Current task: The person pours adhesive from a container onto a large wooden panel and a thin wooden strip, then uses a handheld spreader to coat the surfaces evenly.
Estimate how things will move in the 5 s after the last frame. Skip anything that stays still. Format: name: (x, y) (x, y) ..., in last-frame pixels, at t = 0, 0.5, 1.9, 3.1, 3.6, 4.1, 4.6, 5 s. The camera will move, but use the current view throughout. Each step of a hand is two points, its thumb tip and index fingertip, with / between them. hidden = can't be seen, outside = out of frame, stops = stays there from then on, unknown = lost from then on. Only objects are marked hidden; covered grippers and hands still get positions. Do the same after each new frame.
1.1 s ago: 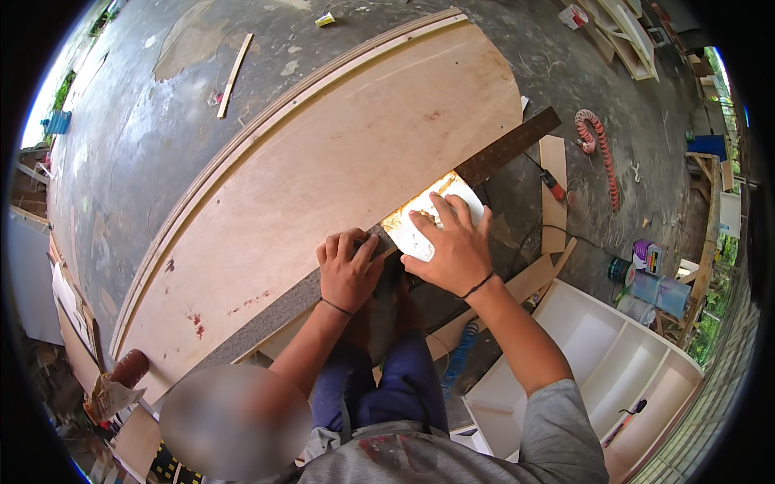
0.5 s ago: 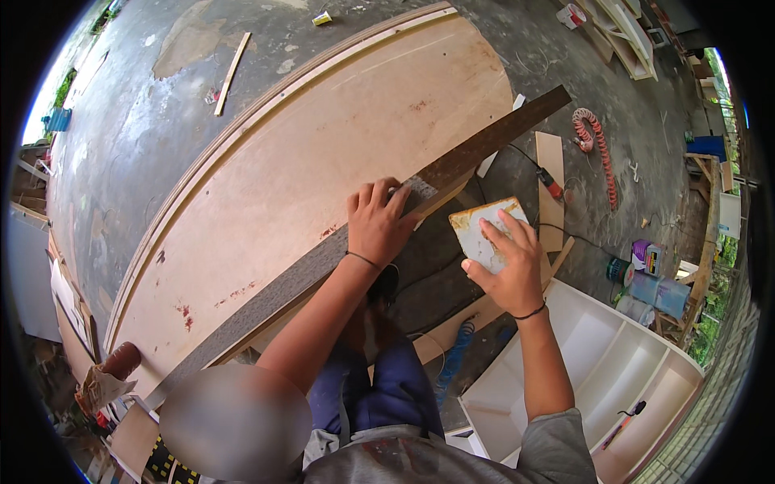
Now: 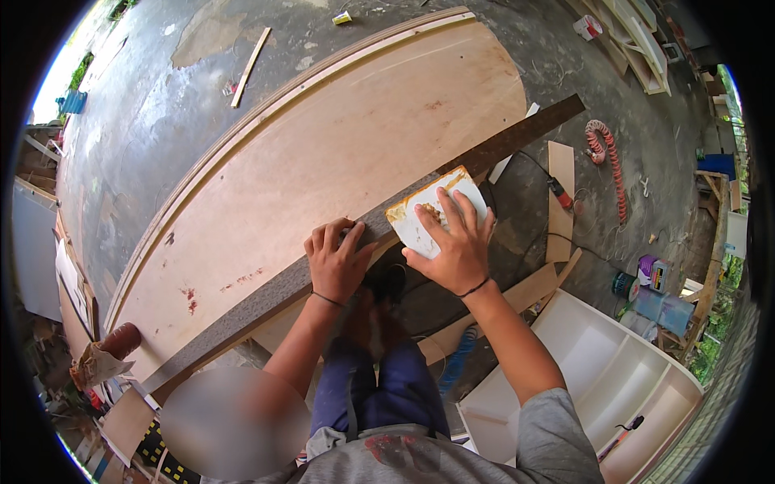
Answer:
white glue-stained spreader: (436, 212) (437, 204) (493, 230) (438, 202) (442, 200) (495, 235) (448, 214) (430, 213)
left hand: (369, 247)/(361, 225) (374, 245)/(366, 224) (421, 224)/(410, 192) (383, 242)/(376, 218) (384, 240)/(378, 219) (411, 220)/(404, 197) (375, 246)/(366, 221) (376, 245)/(368, 220)
right hand: (413, 250)/(421, 210) (415, 246)/(423, 204) (469, 258)/(487, 220) (416, 241)/(422, 199) (421, 241)/(427, 201) (482, 260)/(497, 224) (426, 256)/(436, 212) (409, 254)/(415, 213)

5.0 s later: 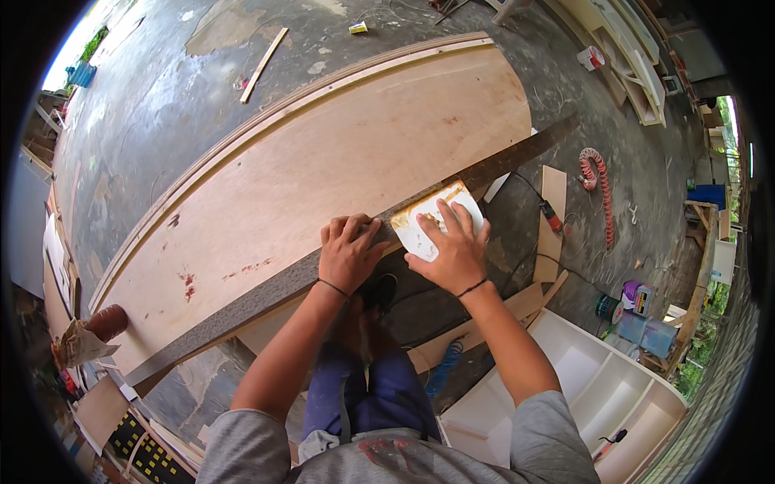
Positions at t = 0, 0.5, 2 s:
white glue-stained spreader: (437, 220) (437, 215) (391, 242)
long thin gray-brown strip: (377, 232) (376, 230) (332, 255)
left hand: (383, 247)/(378, 222) (384, 248)/(378, 224) (316, 284)/(312, 261)
right hand: (414, 258)/(423, 219) (413, 250)/(422, 213) (368, 279)/(376, 241)

